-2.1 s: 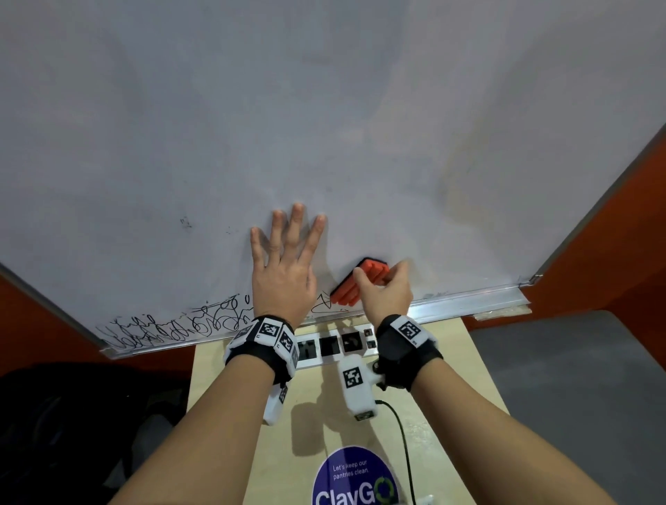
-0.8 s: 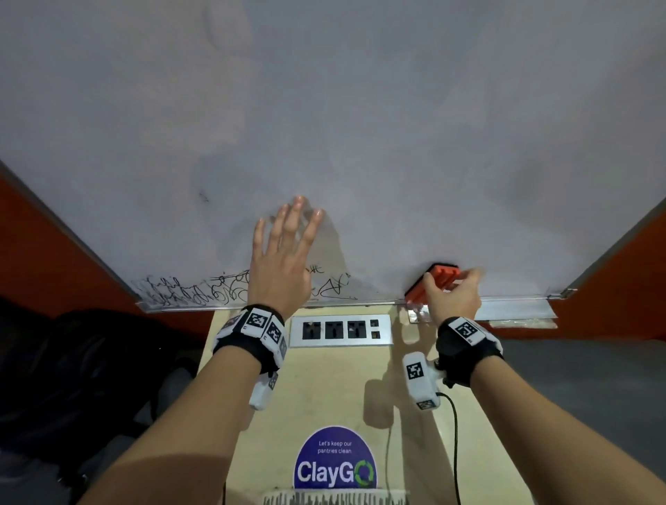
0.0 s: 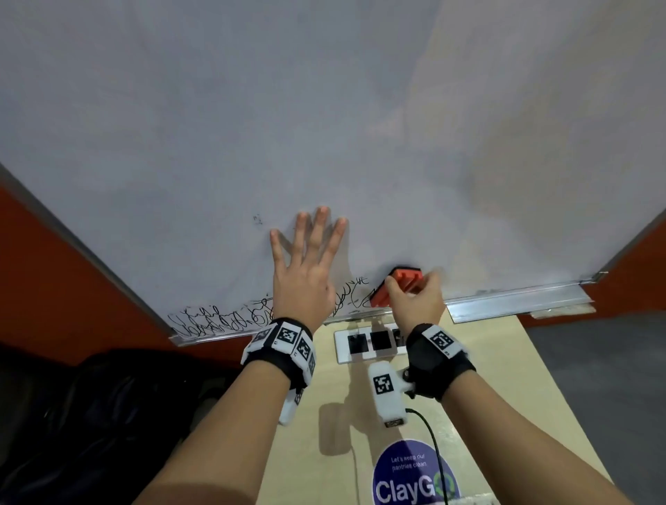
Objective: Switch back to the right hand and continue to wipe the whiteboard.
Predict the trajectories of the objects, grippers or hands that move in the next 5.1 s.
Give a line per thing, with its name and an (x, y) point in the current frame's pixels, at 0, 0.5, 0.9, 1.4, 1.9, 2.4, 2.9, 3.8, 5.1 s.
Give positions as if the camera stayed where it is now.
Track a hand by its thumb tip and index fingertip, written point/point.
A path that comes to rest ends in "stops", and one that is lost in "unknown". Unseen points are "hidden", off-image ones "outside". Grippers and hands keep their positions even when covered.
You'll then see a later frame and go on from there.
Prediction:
red whiteboard eraser: (396, 285) (392, 272) (397, 294) (377, 291) (376, 288) (375, 283) (361, 289) (390, 287) (326, 279)
left hand: (319, 278)/(338, 219) (316, 277)/(338, 219) (318, 280)/(338, 220) (316, 280)/(338, 222) (321, 282)/(337, 222) (318, 281)/(338, 226) (318, 281)/(338, 227) (312, 283)/(336, 228) (281, 286)/(297, 232)
right hand: (390, 277)/(410, 284) (390, 265)/(409, 273) (385, 290)/(406, 291) (368, 282)/(386, 291) (365, 281)/(396, 284) (364, 289)/(365, 278) (352, 290)/(348, 293) (373, 299)/(367, 301) (314, 286)/(308, 286)

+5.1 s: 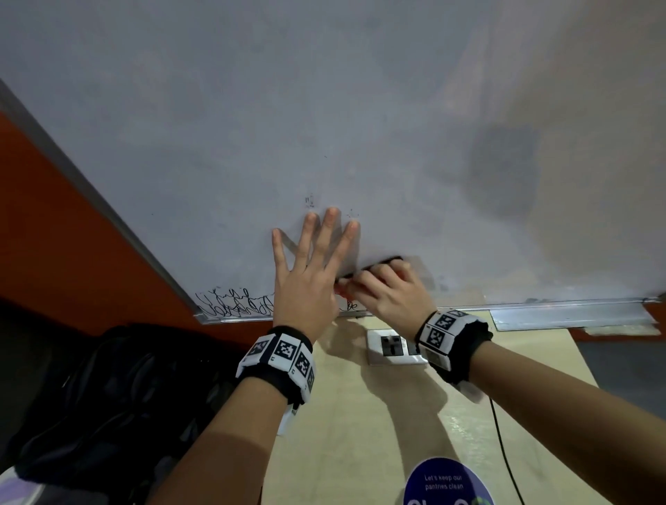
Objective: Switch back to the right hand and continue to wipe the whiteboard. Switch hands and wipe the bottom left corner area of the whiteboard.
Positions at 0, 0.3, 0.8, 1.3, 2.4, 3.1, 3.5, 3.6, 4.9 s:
red whiteboard eraser: (369, 275) (392, 298) (389, 295) (348, 281) (372, 278) (363, 298) (311, 307) (318, 303) (322, 296)
left hand: (320, 278)/(348, 221) (313, 279)/(348, 222) (313, 281)/(348, 223) (295, 298)/(321, 237) (361, 300)/(353, 242) (358, 317)/(355, 288) (330, 314)/(303, 304) (338, 310)/(310, 302) (346, 295)/(316, 297)
right hand: (357, 282)/(349, 280) (373, 305)/(372, 312) (367, 302)/(364, 307) (340, 281)/(330, 277) (354, 294)/(377, 262) (348, 305)/(381, 295) (400, 241)/(413, 243) (411, 233)/(421, 237) (435, 235)/(457, 231)

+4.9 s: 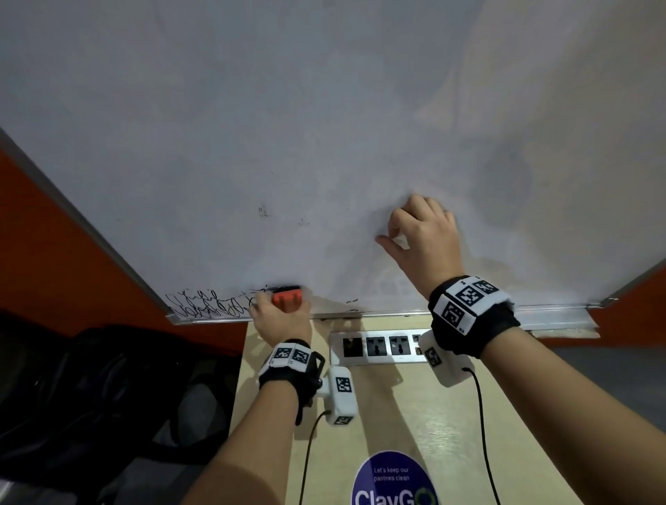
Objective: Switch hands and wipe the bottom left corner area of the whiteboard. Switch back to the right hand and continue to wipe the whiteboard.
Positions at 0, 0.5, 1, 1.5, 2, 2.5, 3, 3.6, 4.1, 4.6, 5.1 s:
red whiteboard eraser: (286, 299) (274, 291) (275, 283) (282, 274) (298, 277) (279, 283) (277, 307) (286, 296) (276, 306) (249, 304) (259, 294)
left hand: (309, 299)/(280, 301) (296, 296)/(268, 294) (297, 288)/(269, 287) (303, 278)/(274, 275) (317, 284)/(289, 277) (299, 290)/(271, 283) (286, 325)/(270, 288) (132, 265)/(93, 261) (109, 256)/(113, 255) (115, 253)/(115, 257) (117, 255)/(119, 258)
right hand: (383, 244)/(400, 240) (384, 241)/(399, 242) (381, 241)/(395, 244) (381, 242)/(396, 246) (382, 243)/(395, 247) (379, 247)/(390, 248) (299, 340)/(278, 319) (302, 299)/(281, 293) (283, 314)/(278, 316) (253, 311)/(252, 309) (267, 297)/(245, 293)

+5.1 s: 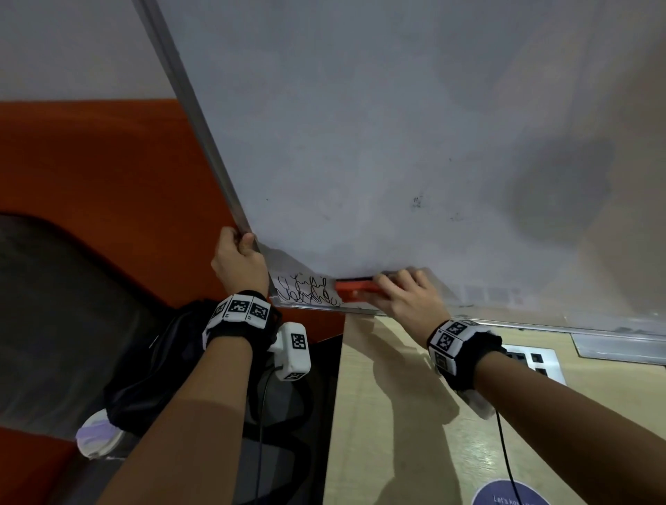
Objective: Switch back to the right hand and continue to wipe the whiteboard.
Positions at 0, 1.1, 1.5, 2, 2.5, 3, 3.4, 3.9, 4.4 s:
red whiteboard eraser: (373, 288) (385, 304) (345, 297) (339, 279) (331, 290) (301, 280) (289, 285) (336, 292) (312, 287)
right hand: (382, 293)/(357, 285) (398, 316)/(396, 314) (352, 306)/(350, 304) (351, 287)/(328, 279) (334, 292)/(329, 292) (307, 289)/(309, 291) (295, 293)/(302, 297) (338, 300)/(343, 306) (319, 292)/(317, 291)

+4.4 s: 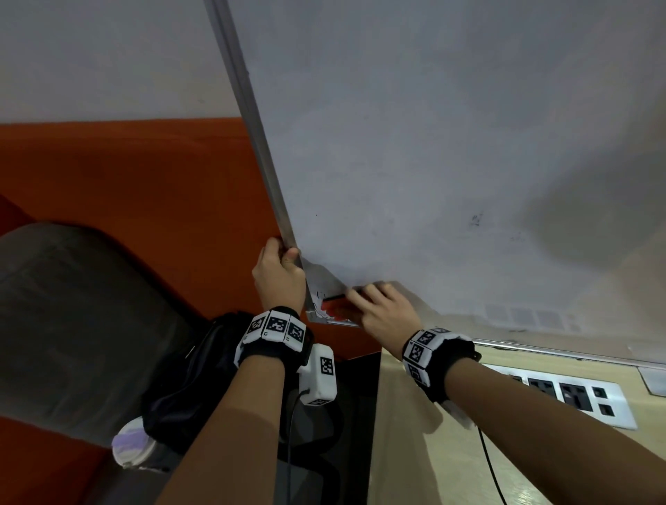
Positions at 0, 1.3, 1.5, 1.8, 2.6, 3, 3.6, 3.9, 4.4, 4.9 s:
red whiteboard eraser: (352, 304) (383, 316) (389, 317) (331, 310) (345, 313) (333, 323) (366, 255) (387, 305) (348, 252) (436, 191)
right hand: (360, 310)/(356, 308) (392, 329)/(384, 323) (398, 327)/(388, 318) (337, 324)/(332, 319) (355, 323)/(352, 326) (345, 329)/(344, 331) (383, 261)/(352, 242) (406, 308)/(367, 296) (367, 257)/(327, 241) (443, 211)/(431, 178)

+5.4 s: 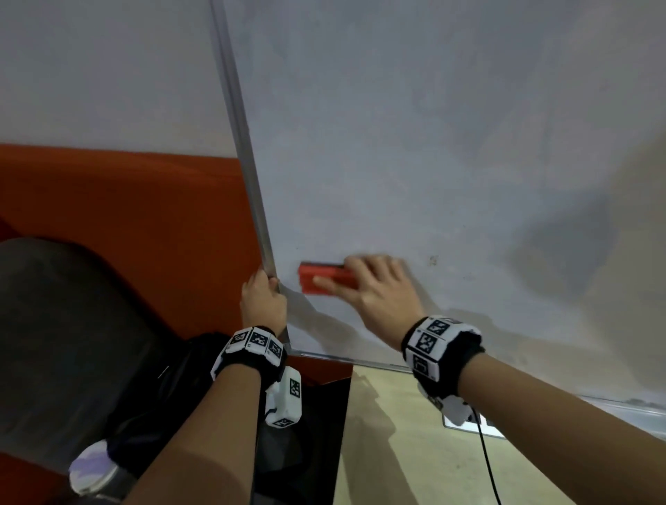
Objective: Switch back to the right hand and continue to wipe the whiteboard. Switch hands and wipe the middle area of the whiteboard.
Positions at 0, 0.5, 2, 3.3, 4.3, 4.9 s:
red whiteboard eraser: (338, 279) (332, 321) (438, 196) (597, 172) outside outside
left hand: (269, 282)/(272, 282) (268, 283)/(275, 281) (324, 258)/(280, 232) (536, 263)/(474, 152) (536, 267)/(467, 160) (655, 270)/(612, 159)
right hand: (360, 287)/(320, 268) (345, 325)/(320, 315) (449, 211)/(438, 174) (590, 196)/(609, 141) outside outside

